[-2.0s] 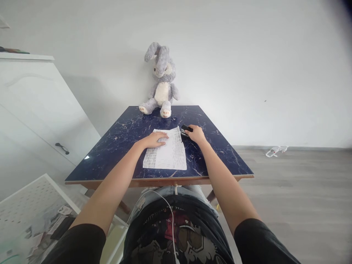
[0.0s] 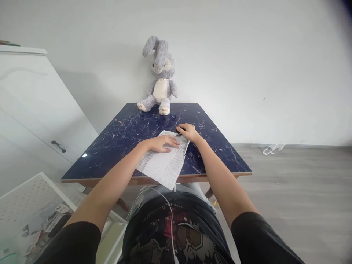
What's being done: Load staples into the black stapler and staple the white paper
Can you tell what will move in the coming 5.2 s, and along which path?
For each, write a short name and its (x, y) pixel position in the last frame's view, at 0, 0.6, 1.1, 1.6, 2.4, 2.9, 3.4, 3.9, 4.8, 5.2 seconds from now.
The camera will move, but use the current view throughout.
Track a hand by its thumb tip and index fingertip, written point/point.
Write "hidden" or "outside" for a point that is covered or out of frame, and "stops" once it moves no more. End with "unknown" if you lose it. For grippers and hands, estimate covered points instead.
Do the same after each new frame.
black stapler: (181, 130) (181, 130) (182, 132) (181, 131) (182, 133) (184, 133) (191, 121) (171, 137) (197, 143) (165, 139)
white paper: (164, 157) (163, 158) (163, 159) (163, 159) (163, 160) (164, 160) (164, 157) (168, 153) (194, 154) (161, 149)
left hand: (170, 151)/(180, 149) (170, 150)/(178, 150) (170, 150)/(177, 151) (170, 151)/(176, 152) (170, 151)/(177, 153) (169, 151)/(176, 152) (169, 153)/(174, 146) (154, 133)/(158, 133) (158, 134)/(159, 134) (137, 118)/(141, 119)
right hand: (178, 128)/(179, 132) (176, 128)/(176, 133) (176, 128)/(176, 133) (176, 127)/(176, 132) (173, 134)/(174, 135) (181, 135)/(179, 130) (189, 123)/(191, 122) (173, 141)/(174, 136) (191, 134)/(186, 129) (162, 131)/(159, 128)

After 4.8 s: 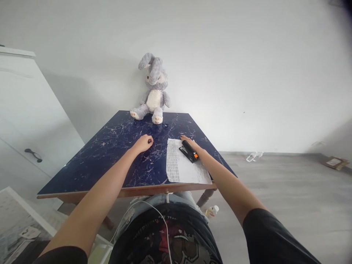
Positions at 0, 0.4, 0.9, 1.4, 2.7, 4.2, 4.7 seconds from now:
black stapler: (189, 151) (158, 147) (144, 148) (144, 149) (169, 147) (166, 144) (162, 141)
white paper: (186, 162) (154, 158) (141, 159) (141, 160) (165, 157) stops
left hand: (152, 142)/(153, 142) (131, 126)/(135, 127) (130, 127)/(134, 128) (133, 128)/(136, 130) (157, 145)/(161, 144) (151, 131)/(154, 134) (155, 135)/(155, 137)
right hand: (183, 143)/(178, 138) (156, 139)/(152, 136) (144, 138)/(138, 134) (138, 136)/(136, 140) (165, 143)/(166, 143) (167, 150)/(160, 141) (165, 143)/(155, 140)

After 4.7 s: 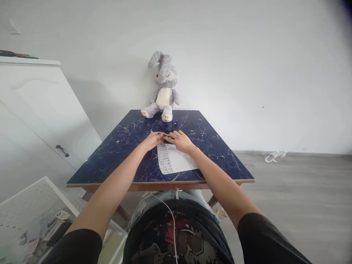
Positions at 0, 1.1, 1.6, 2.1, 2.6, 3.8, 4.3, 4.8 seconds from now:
strip of staples: hidden (157, 129) (168, 132) hidden hidden (154, 132) (158, 129) (161, 135)
left hand: (164, 133)/(165, 135) (160, 127)/(158, 127) (171, 136)/(167, 129) (157, 134)/(158, 131) (152, 138)/(157, 135) (154, 129)/(154, 130) (155, 125)/(154, 128) (164, 136)/(164, 136)
right hand: (174, 141)/(165, 138) (172, 144)/(171, 141) (169, 140)/(167, 133) (191, 137)/(190, 135) (193, 135)/(193, 131) (172, 146)/(172, 143) stops

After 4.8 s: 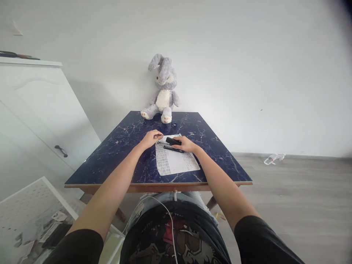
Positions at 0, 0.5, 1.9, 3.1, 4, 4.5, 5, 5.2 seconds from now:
black stapler: (174, 144) (174, 144) (178, 141) (187, 131) (188, 133) (182, 136) stops
white paper: (175, 155) (175, 155) (175, 155) (175, 154) (169, 157) (164, 165) (163, 167) (162, 168)
left hand: (164, 137)/(163, 137) (164, 143)/(165, 143) (164, 142)/(167, 141) (163, 141)/(165, 137) (163, 141)/(165, 135) (167, 145)/(169, 143) stops
right hand: (172, 146)/(173, 145) (172, 146)/(173, 145) (177, 142)/(177, 142) (187, 130)/(186, 126) (187, 132)/(187, 127) (180, 136)/(177, 131) stops

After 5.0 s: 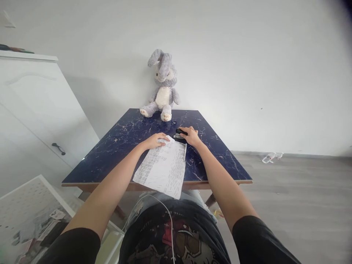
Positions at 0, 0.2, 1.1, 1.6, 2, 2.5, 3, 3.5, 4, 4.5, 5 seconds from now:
black stapler: (181, 134) (180, 135) (180, 135) (177, 137) (171, 137) (175, 137) (168, 141) (184, 145) (196, 148) (164, 146) (143, 145)
white paper: (163, 166) (161, 167) (162, 167) (162, 167) (163, 168) (161, 168) (170, 160) (187, 161) (196, 159) (162, 155) (146, 155)
left hand: (166, 144)/(170, 142) (167, 145)/(170, 142) (166, 145)/(170, 143) (166, 145)/(168, 142) (165, 143)/(166, 136) (163, 143)/(165, 137) (161, 139)/(165, 136) (161, 137)/(163, 135) (156, 130)/(158, 133) (132, 125)/(135, 124) (126, 123)/(130, 123)
right hand: (181, 134)/(178, 129) (179, 135)/(175, 130) (180, 134)/(177, 129) (176, 138)/(172, 134) (170, 138)/(168, 134) (176, 138)/(172, 132) (169, 142)/(170, 137) (185, 148)/(185, 142) (197, 136)/(194, 132) (164, 135)/(161, 133) (142, 133)/(140, 132)

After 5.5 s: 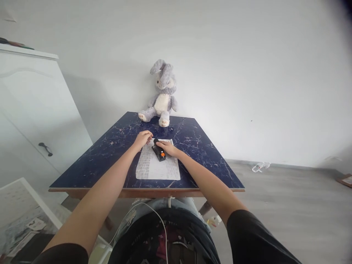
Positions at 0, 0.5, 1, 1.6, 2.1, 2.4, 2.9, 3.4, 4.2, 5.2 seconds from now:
black stapler: (159, 150) (169, 149) (173, 143) (173, 145) (171, 144) (167, 143) (171, 139) (168, 149) stops
white paper: (157, 160) (167, 161) stops
left hand: (151, 135)/(152, 137) (161, 147)/(162, 145) (159, 146)/(160, 143) (152, 133)/(155, 133) (156, 134)/(158, 135) (158, 135)/(159, 133) (157, 135)/(155, 134) (166, 139)/(163, 133) (151, 139)/(153, 137) (148, 134)/(151, 134)
right hand: (156, 142)/(155, 146) (167, 151)/(167, 146) (172, 141)/(172, 141) (176, 149)/(171, 140) (171, 149)/(169, 141) (171, 146)/(164, 140) (172, 145)/(169, 140) (164, 144)/(164, 139) (191, 142)/(192, 140) (177, 141)/(176, 142)

